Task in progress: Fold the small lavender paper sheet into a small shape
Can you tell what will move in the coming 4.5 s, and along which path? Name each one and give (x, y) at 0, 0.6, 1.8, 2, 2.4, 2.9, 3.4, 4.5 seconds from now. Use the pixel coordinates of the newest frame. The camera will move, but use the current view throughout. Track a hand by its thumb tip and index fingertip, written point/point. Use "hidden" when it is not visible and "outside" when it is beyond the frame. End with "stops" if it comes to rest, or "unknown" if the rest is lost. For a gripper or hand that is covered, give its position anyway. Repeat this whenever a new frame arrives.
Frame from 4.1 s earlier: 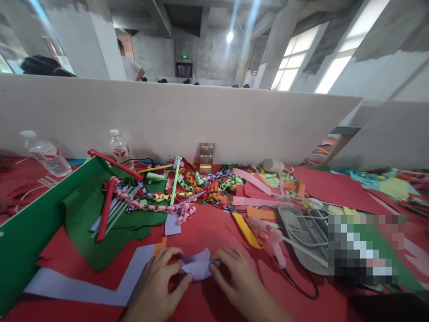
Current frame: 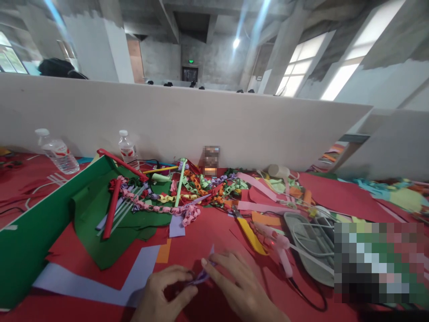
small lavender paper sheet: (200, 276) (206, 293) (205, 274) (204, 274) (202, 255) (197, 240) stops
left hand: (193, 283)/(195, 280) (190, 302)/(200, 289) (200, 299)/(208, 287) (199, 300)/(208, 288) (199, 279)/(205, 268) (190, 259)/(196, 259) (185, 256)/(193, 259) (190, 258)/(198, 249)
right hand: (221, 275)/(203, 264) (225, 297)/(217, 304) (224, 267)/(214, 263) (223, 268)/(212, 265) (210, 276)/(203, 265) (209, 267)/(201, 253) (211, 262)/(204, 255) (209, 249)/(206, 250)

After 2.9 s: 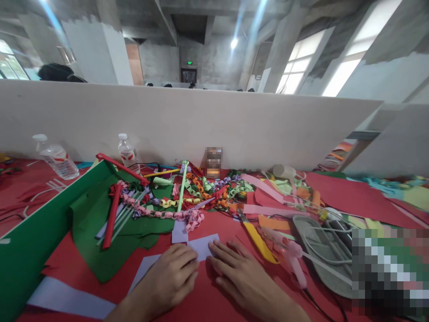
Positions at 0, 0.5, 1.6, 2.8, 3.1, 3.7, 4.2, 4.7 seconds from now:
small lavender paper sheet: (203, 248) (204, 247) (205, 250) (208, 241) (210, 249) (212, 261) (210, 251) (203, 240)
left hand: (196, 269)/(203, 269) (191, 266)/(199, 270) (196, 268)/(204, 258) (206, 242)/(206, 237) (207, 243)/(208, 244) (208, 251)/(207, 257) (209, 244)/(203, 250) (201, 233)/(201, 225)
right hand: (217, 277)/(207, 262) (219, 272)/(211, 264) (216, 258)/(212, 258) (216, 244)/(210, 242) (216, 243)/(211, 244) (211, 244)/(210, 251) (213, 240)/(211, 251) (217, 252)/(206, 244)

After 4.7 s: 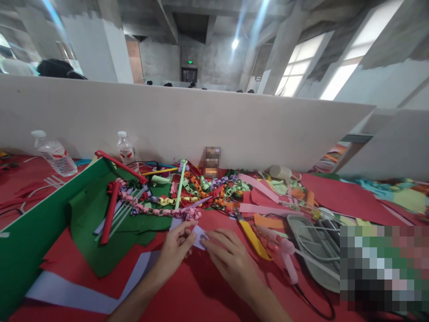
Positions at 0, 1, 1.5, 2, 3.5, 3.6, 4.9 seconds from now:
small lavender paper sheet: (199, 238) (206, 251) (202, 241) (208, 251) (210, 262) (207, 259) (206, 231)
left hand: (197, 231)/(197, 224) (201, 241)/(200, 228) (208, 251)/(205, 232) (198, 246)/(196, 220) (197, 250)/(201, 236) (197, 247)/(199, 234) (178, 218)/(193, 213)
right hand: (212, 249)/(201, 242) (213, 239)/(213, 243) (209, 244)/(211, 251) (224, 234)/(226, 241) (221, 242)/(220, 234) (220, 241)/(219, 234) (225, 238)/(219, 235)

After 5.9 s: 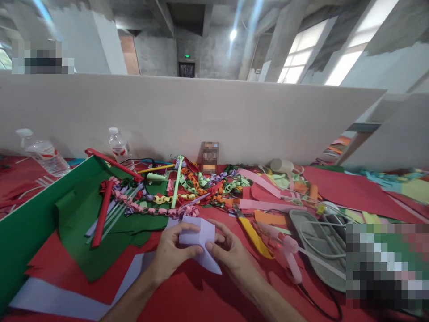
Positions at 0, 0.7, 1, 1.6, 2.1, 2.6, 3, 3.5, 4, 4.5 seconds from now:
small lavender paper sheet: (200, 242) (204, 241) (202, 241) (203, 244) (205, 243) (210, 249) (201, 243) (198, 247) (199, 246) (201, 245)
left hand: (203, 247)/(198, 232) (204, 247)/(200, 232) (204, 250)/(202, 234) (206, 252)/(204, 235) (206, 250)/(204, 238) (206, 250)/(207, 245) (199, 239)/(198, 240) (199, 237)/(199, 237) (198, 233)/(198, 243) (199, 235)/(202, 237)
right hand: (208, 242)/(207, 221) (213, 240)/(214, 220) (210, 242)/(212, 222) (209, 244)/(210, 222) (208, 245)/(210, 223) (208, 245)/(208, 224) (206, 247)/(207, 235) (211, 238)/(208, 241) (211, 237)/(209, 240) (214, 234)/(212, 233)

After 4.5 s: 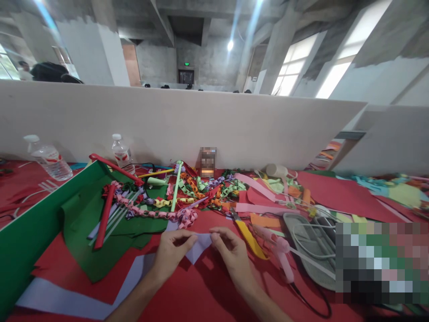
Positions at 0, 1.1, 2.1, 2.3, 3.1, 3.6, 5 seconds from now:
small lavender paper sheet: (199, 246) (197, 234) (207, 255) (214, 256) (215, 260) (203, 252) (196, 241)
left hand: (197, 236)/(200, 238) (192, 229)/(194, 221) (200, 241)/(205, 245) (204, 249)/(208, 248) (204, 249)/(208, 243) (199, 239)/(201, 237) (196, 236)/(196, 241)
right hand: (211, 235)/(209, 234) (203, 256)/(195, 244) (218, 252)/(209, 240) (222, 251)/(211, 242) (222, 245)/(210, 246) (214, 257)/(198, 240) (209, 237)/(211, 246)

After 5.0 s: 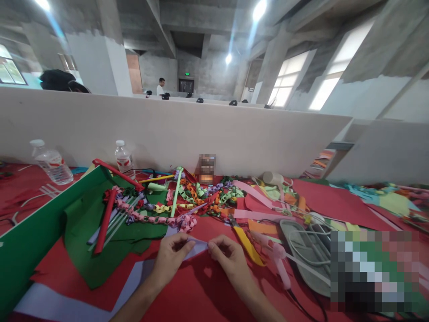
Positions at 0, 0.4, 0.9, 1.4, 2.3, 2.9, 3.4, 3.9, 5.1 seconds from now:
small lavender paper sheet: (195, 247) (197, 250) (193, 246) (193, 251) (195, 257) (195, 257) (195, 255) (197, 249) (199, 252)
left hand: (196, 241)/(196, 246) (198, 244)/(195, 251) (195, 240)/(194, 235) (197, 242)/(194, 247) (198, 247)/(190, 263) (199, 246)/(192, 266) (199, 244)/(198, 258) (203, 254)/(203, 243) (205, 256)/(205, 249)
right hand: (209, 242)/(210, 251) (213, 239)/(211, 243) (208, 254)/(198, 248) (202, 265)/(195, 265) (199, 271)/(197, 271) (199, 269)/(197, 270) (203, 263)/(201, 270) (208, 246)/(209, 253) (204, 243)/(206, 252)

